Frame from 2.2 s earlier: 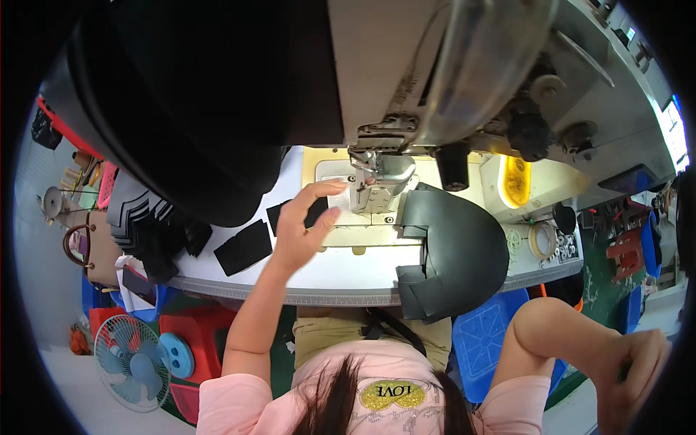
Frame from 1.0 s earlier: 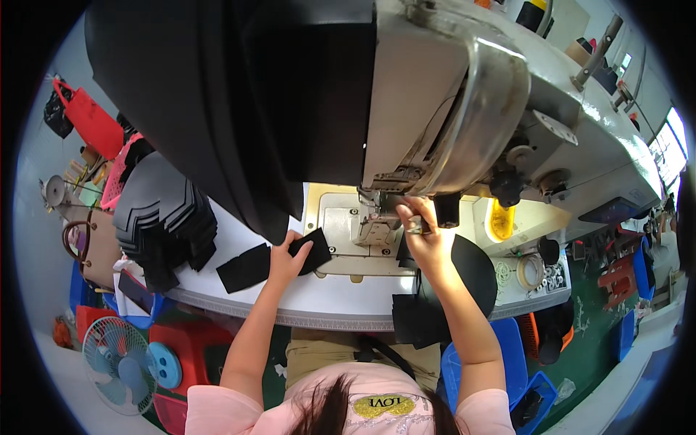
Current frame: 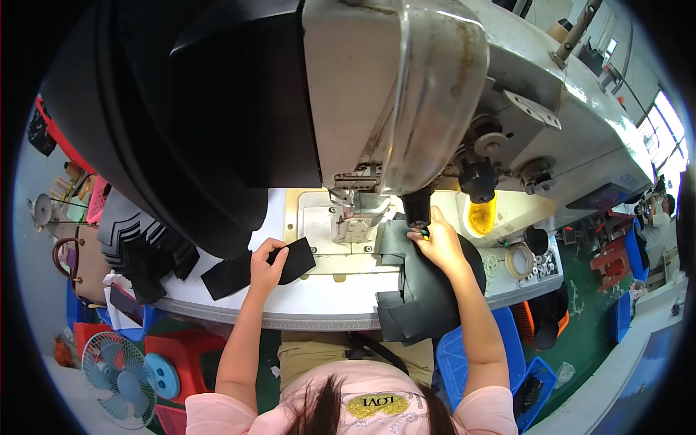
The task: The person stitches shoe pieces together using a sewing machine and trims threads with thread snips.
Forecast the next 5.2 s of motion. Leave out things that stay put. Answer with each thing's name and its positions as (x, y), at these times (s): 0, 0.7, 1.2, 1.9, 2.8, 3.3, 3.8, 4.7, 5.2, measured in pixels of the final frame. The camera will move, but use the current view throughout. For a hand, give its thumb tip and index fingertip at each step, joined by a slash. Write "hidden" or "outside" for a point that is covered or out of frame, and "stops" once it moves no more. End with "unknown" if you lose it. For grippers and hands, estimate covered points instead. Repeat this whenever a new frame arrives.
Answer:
small black rectangular shoe piece: (294, 260) (326, 245) (335, 236) (331, 234) (333, 231) (336, 235) (337, 231) (340, 217) (347, 214)
curved black shoe upper: (428, 283) (399, 254) (398, 241) (388, 229) (371, 218) (377, 228) (373, 213) (371, 204) (352, 199)
yellow-handled metal thread snips: (423, 232) (412, 226) hidden hidden (538, 275) (537, 275) (387, 282) (387, 271) (385, 252)
left hand: (285, 250)/(284, 249) (339, 224)/(336, 225) (347, 206)/(347, 198) (346, 204)/(343, 197) (341, 198)/(345, 186) (345, 205)/(348, 192) (344, 204)/(345, 192) (342, 246)/(344, 242) (341, 231)/(346, 224)
right hand: (412, 236)/(416, 222) (391, 225)/(395, 214) (439, 214)/(422, 209) (412, 209)/(409, 204) (540, 257)/(536, 241) (540, 255)/(537, 242) (378, 255)/(382, 233) (390, 256)/(374, 232) (393, 237)/(372, 215)

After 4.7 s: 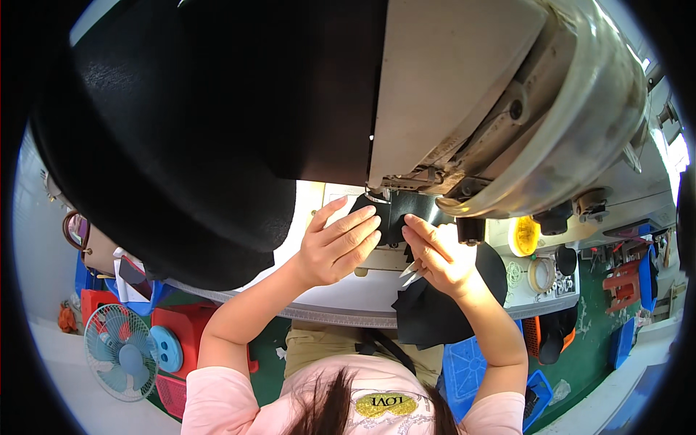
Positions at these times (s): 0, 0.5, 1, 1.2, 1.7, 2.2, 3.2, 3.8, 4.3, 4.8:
small black rectangular shoe piece: (371, 211) (378, 209) (368, 203) (365, 200) (356, 195) (371, 229) (372, 227) stops
curved black shoe upper: (420, 212) (404, 207) (399, 199) (405, 200) (424, 219) (402, 233) (402, 223) (401, 222) stops
yellow-handled metal thread snips: (413, 273) (413, 253) (415, 228) (416, 246) (404, 257) (403, 234) (411, 267) stops
left hand: (369, 242)/(372, 238) (370, 225)/(376, 219) (368, 210)/(374, 202) (368, 209)/(372, 200) (346, 219)/(354, 215) (379, 210)/(377, 190) (379, 208)/(377, 189) (377, 203)/(375, 189) (382, 203)/(377, 187) (382, 201)/(375, 183)
right hand: (417, 257)/(405, 230) (423, 237)/(406, 213) (426, 216)/(409, 200) (426, 224)/(412, 210) (417, 264)/(401, 246) (403, 226)/(399, 213) (417, 247)/(415, 223) (411, 247)/(407, 221) (412, 243)/(406, 217) (408, 247)/(405, 215)

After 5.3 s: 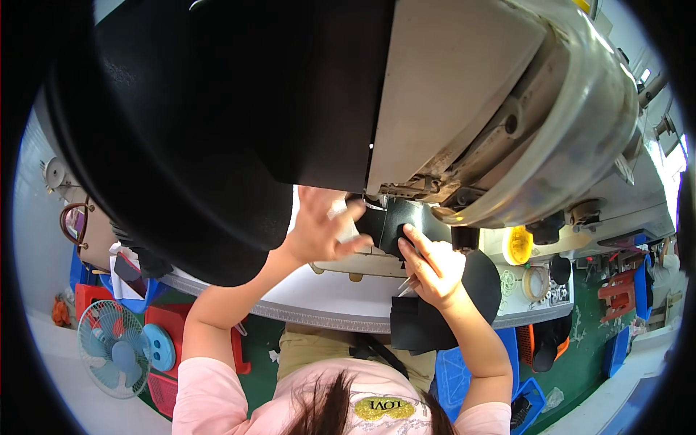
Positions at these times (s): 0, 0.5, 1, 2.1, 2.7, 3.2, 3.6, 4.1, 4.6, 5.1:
small black rectangular shoe piece: (372, 225) (368, 214) hidden (358, 191) (339, 194) (338, 257) (343, 280) (93, 141) hidden hidden
curved black shoe upper: (411, 221) (413, 219) (406, 214) (423, 206) (384, 206) (346, 207) (341, 225) (146, 120) hidden hidden
yellow-handled metal thread snips: (409, 285) (418, 286) (428, 254) (478, 254) (450, 252) (447, 267) (375, 267) (449, 246) (440, 242) (438, 244)
left hand: (367, 230)/(360, 206) (366, 239)/(368, 243) (368, 221)/(373, 213) (340, 166)/(344, 157) (318, 160)/(317, 146) (328, 257)/(332, 254) (334, 286)/(340, 272) (48, 121)/(74, 87) unknown
right hand: (409, 270)/(402, 241) (417, 273)/(409, 242) (434, 230)/(413, 211) (472, 246)/(467, 234) (446, 252)/(453, 240) (428, 260)/(424, 252) (377, 239)/(366, 266) (433, 243)/(449, 248) (434, 240)/(442, 242) (433, 246)/(441, 240)

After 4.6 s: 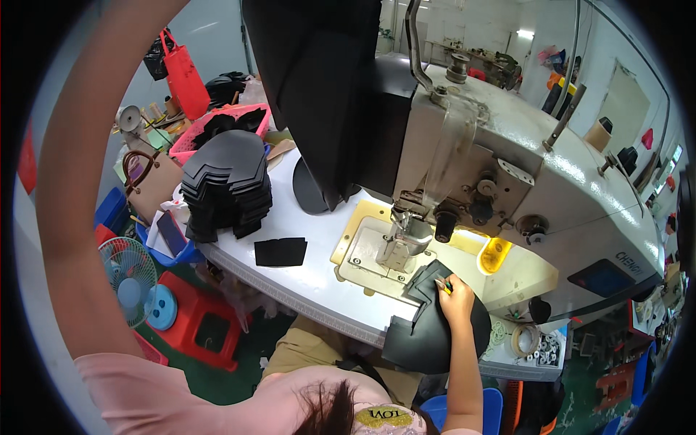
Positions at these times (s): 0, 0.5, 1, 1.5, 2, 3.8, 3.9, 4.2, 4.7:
small black rectangular shoe piece: (281, 252) (281, 252) (285, 250) (286, 253) (289, 253) (413, 296) (414, 298) (411, 304) (367, 281)
curved black shoe upper: (434, 320) (434, 320) (434, 320) (434, 320) (432, 332) (431, 343) (422, 351) (466, 360) (437, 314)
yellow-handled metal thread snips: (445, 286) (442, 286) (459, 292) (470, 302) (452, 302) hidden hidden hidden (479, 306)
left hand: outside outside (297, 249)/(296, 239) (293, 248)/(293, 239) (292, 249)/(293, 244) (438, 288)/(430, 290) (436, 289)/(429, 290) (437, 295)/(430, 294) (384, 272)/(382, 272)
right hand: (440, 283)/(447, 286) (438, 287)/(445, 283) (452, 288)/(457, 284) (450, 298)/(449, 299) (450, 300)/(451, 293) (433, 361)/(434, 348) (434, 375)/(435, 360) (480, 387)/(497, 384) (463, 298)/(465, 290)

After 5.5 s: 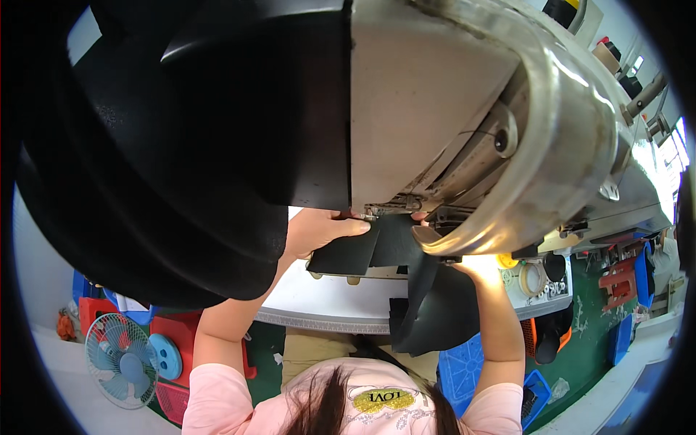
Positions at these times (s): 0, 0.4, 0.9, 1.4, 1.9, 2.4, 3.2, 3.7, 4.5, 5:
small black rectangular shoe piece: (344, 250) (351, 245) (349, 245) (346, 242) (350, 244) (354, 243) (267, 251) (248, 261) stops
curved black shoe upper: (419, 259) (415, 255) (414, 255) (413, 250) (416, 248) (416, 248) (444, 272) (454, 303) stops
yellow-handled metal thread snips: hidden hidden hidden hidden (567, 282) hidden hidden (457, 301) (452, 335) (391, 274)
left hand: (364, 229)/(362, 221) (366, 219)/(363, 206) (362, 216)/(358, 203) (365, 220)/(369, 201) (368, 222)/(373, 201) (380, 219)/(380, 195) (273, 233)/(273, 228) (378, 205)/(374, 188) (362, 291)/(368, 277) (390, 228)/(327, 169)
right hand: (473, 224)/(444, 217) (466, 217)/(438, 211) (445, 224)/(439, 224) (421, 232)/(431, 237) (584, 293)/(574, 280) (672, 221)/(669, 220) (464, 236)/(460, 219) (451, 267)/(455, 252) (406, 311)/(416, 315) (358, 273)/(364, 271)

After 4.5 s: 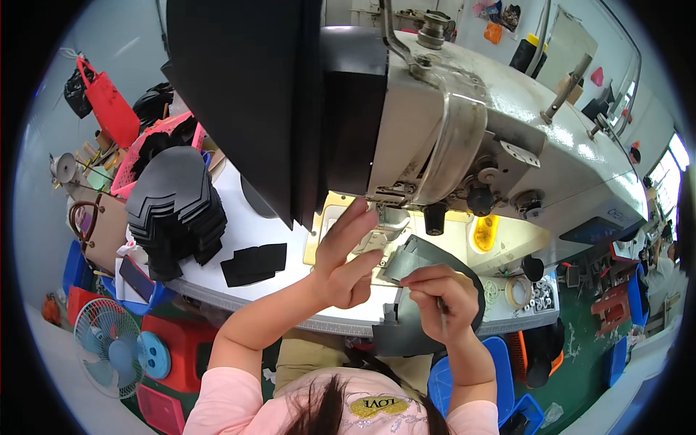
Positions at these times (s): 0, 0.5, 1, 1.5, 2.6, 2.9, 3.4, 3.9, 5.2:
yellow-handled metal thread snips: (443, 311) (390, 270) (451, 255) (410, 302) (389, 289) (397, 271) (392, 239) (427, 272) (418, 257)
left hand: (370, 264)/(376, 249) (394, 214)/(360, 156) (396, 189)/(353, 149) (364, 300)/(377, 292) (350, 219)/(359, 214) (358, 215)/(365, 211) (368, 209)/(373, 204) (393, 256)/(401, 240) (374, 207)/(372, 201)
right hand: (404, 290)/(412, 292) (362, 268)/(368, 266) (437, 239)/(429, 244) (400, 301)/(404, 301) (381, 295)/(397, 286) (388, 278)/(398, 264) (374, 216)/(384, 203) (403, 256)/(406, 250) (400, 244)/(399, 240)

